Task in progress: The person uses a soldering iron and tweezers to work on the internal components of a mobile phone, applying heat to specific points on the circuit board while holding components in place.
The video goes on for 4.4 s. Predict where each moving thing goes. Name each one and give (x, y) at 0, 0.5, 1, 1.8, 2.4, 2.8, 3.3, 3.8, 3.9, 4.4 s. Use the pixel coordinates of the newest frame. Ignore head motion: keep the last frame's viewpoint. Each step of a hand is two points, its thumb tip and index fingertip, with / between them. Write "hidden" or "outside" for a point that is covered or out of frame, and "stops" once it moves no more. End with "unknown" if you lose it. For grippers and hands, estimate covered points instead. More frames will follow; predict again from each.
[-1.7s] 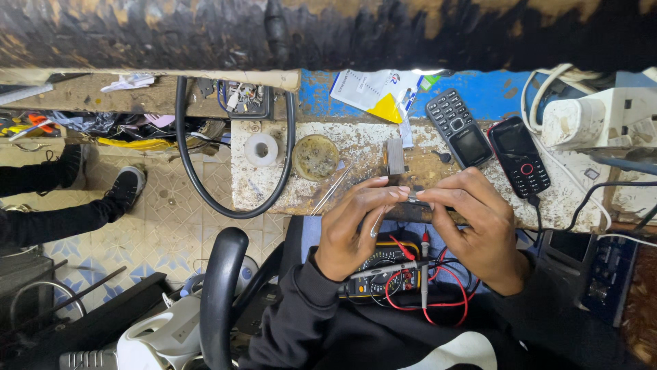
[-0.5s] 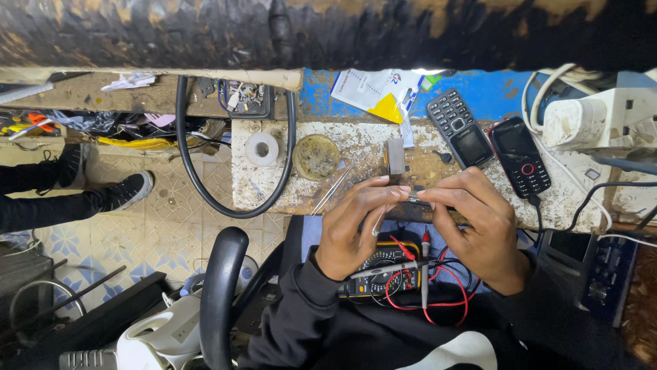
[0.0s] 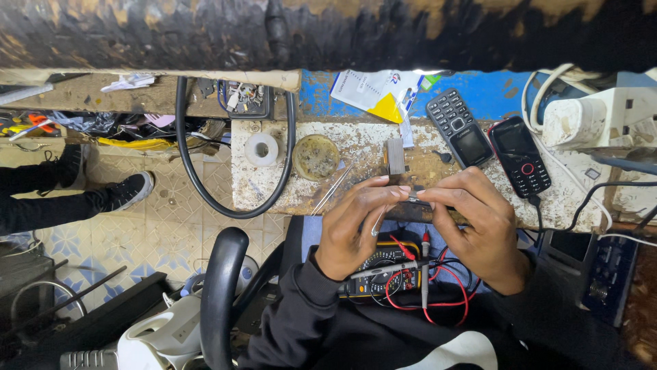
thin dark smartphone: (418, 200) (418, 200) (418, 200) (420, 202) (422, 202) (398, 194) stops
metal tweezers: (330, 192) (330, 192) (330, 192) (330, 192) (330, 192) (330, 192) (330, 192) (330, 192) (331, 190) (343, 190)
small razor blade: (375, 223) (374, 223) (374, 232) (369, 234) (372, 229) (314, 211) (326, 187) (334, 169) stops
left hand: (391, 202)/(403, 196) (390, 200)/(402, 195) (389, 206)/(400, 201) (390, 207)/(399, 203) (384, 207)/(395, 204) (307, 200)/(317, 192) (326, 210)/(318, 219) (331, 187)/(317, 179) (337, 196)/(321, 201) (330, 202)/(326, 206)
right hand: (434, 195)/(419, 195) (433, 195)/(420, 197) (433, 194)/(419, 196) (438, 193)/(423, 194) (430, 213)/(431, 191) (433, 207)/(425, 194) stops

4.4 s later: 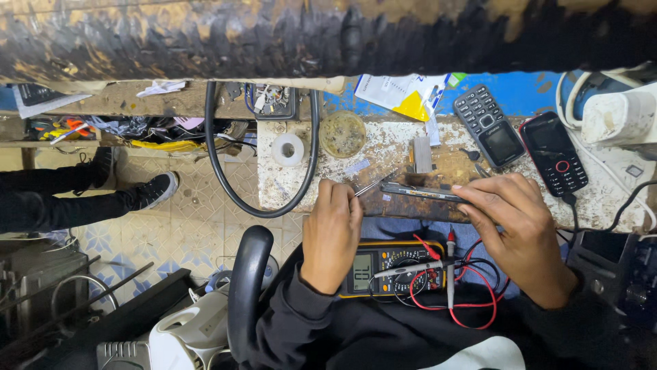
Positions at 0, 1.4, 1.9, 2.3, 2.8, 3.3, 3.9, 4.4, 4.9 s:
thin dark smartphone: (425, 193) (429, 194) (441, 193) (436, 193) (437, 192) (442, 191) (447, 193) stops
metal tweezers: (368, 188) (357, 253) (376, 199) (386, 191) (388, 189) (400, 185) (401, 200) (418, 178) (416, 169)
left hand: (354, 199)/(350, 204) (389, 242)/(388, 230) (410, 204)/(417, 196) (414, 198)/(421, 190) (416, 197)/(425, 188) (420, 194)/(429, 192) (439, 203)/(439, 188) (441, 188)/(441, 183) (441, 184)/(438, 182)

